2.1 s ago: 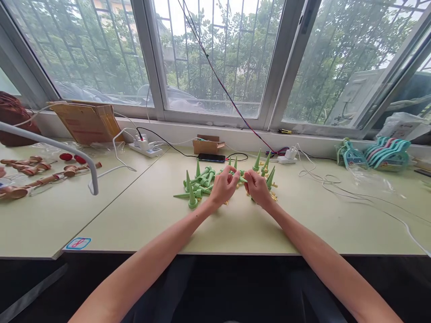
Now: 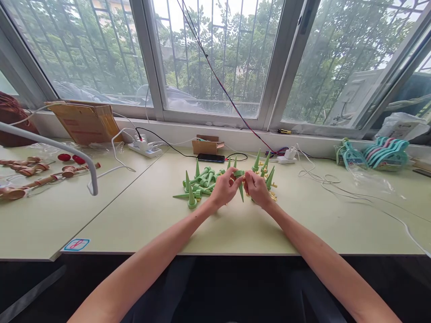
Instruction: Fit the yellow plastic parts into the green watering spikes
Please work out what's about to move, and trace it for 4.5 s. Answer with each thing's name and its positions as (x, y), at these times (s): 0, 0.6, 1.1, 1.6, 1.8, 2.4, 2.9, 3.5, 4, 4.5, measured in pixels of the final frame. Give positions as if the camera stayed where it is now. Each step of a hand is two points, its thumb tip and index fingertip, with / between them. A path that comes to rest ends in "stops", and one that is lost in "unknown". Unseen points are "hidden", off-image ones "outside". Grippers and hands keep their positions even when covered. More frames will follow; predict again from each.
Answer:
green watering spike: (240, 184) (240, 182) (240, 182) (240, 178) (239, 175) (238, 177) (242, 180) (241, 177) stops
left hand: (244, 178)/(240, 174) (242, 181)/(240, 176) (242, 182)/(239, 183) (244, 180)/(241, 180) (245, 178)/(241, 173) (235, 167)/(236, 177) (241, 173)/(239, 177) (244, 183)/(242, 174) stops

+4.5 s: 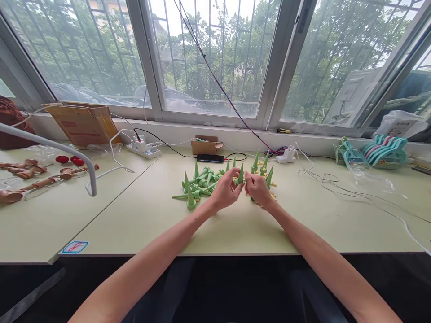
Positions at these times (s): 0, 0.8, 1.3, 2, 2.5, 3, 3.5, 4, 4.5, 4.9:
left hand: (243, 185)/(242, 175) (242, 172)/(238, 180) (245, 180)/(240, 175) (242, 180)/(240, 171) (234, 167)/(232, 176) (238, 170)/(236, 178) (243, 175)/(241, 176) (245, 183)/(242, 171) (243, 186)/(244, 170) (243, 180)/(240, 175)

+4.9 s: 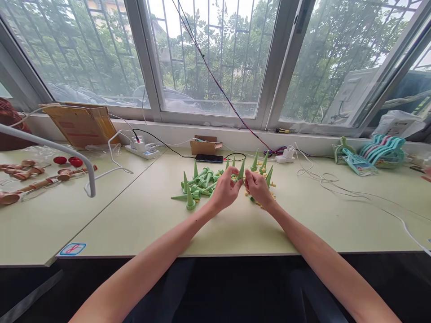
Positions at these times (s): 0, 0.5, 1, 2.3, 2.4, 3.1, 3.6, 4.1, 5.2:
green watering spike: (241, 172) (239, 174) (240, 177) (238, 176) (238, 176) (239, 176) (243, 182) (240, 175) (239, 176)
left hand: (242, 180)/(239, 175) (238, 169)/(236, 176) (241, 171)/(238, 177) (241, 180)/(240, 179) (244, 181)/(241, 177) (237, 169)/(236, 178) (244, 177)/(239, 175) (242, 184)/(244, 175) (240, 171)/(237, 181)

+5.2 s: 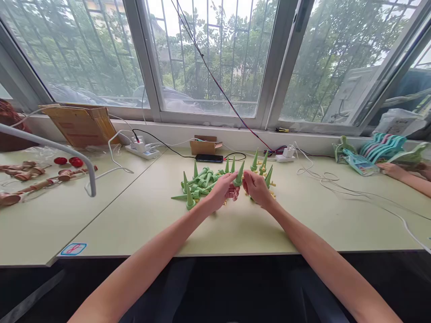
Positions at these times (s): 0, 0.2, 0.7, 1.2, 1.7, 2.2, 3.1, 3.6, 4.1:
green watering spike: (239, 176) (239, 177) (245, 185) (240, 181) (239, 182) (238, 180) (241, 182) (240, 178) (239, 174)
left hand: (240, 171)/(237, 180) (240, 171)/(236, 179) (245, 178)/(238, 175) (244, 183)/(242, 176) (236, 169)/(235, 175) (234, 170)/(239, 184) (242, 175)/(238, 178) (247, 184)/(241, 173) (246, 184)/(237, 167)

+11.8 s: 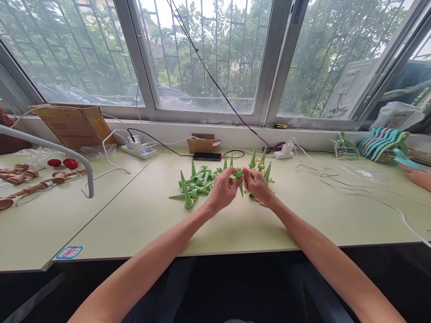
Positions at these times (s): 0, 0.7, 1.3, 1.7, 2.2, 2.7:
green watering spike: (240, 179) (241, 172) (239, 174) (240, 176) (238, 171) (237, 171)
left hand: (242, 179)/(238, 176) (244, 177)/(240, 169) (237, 167)/(236, 178) (239, 169)/(237, 173) (244, 176)/(235, 167) (243, 175)/(238, 170)

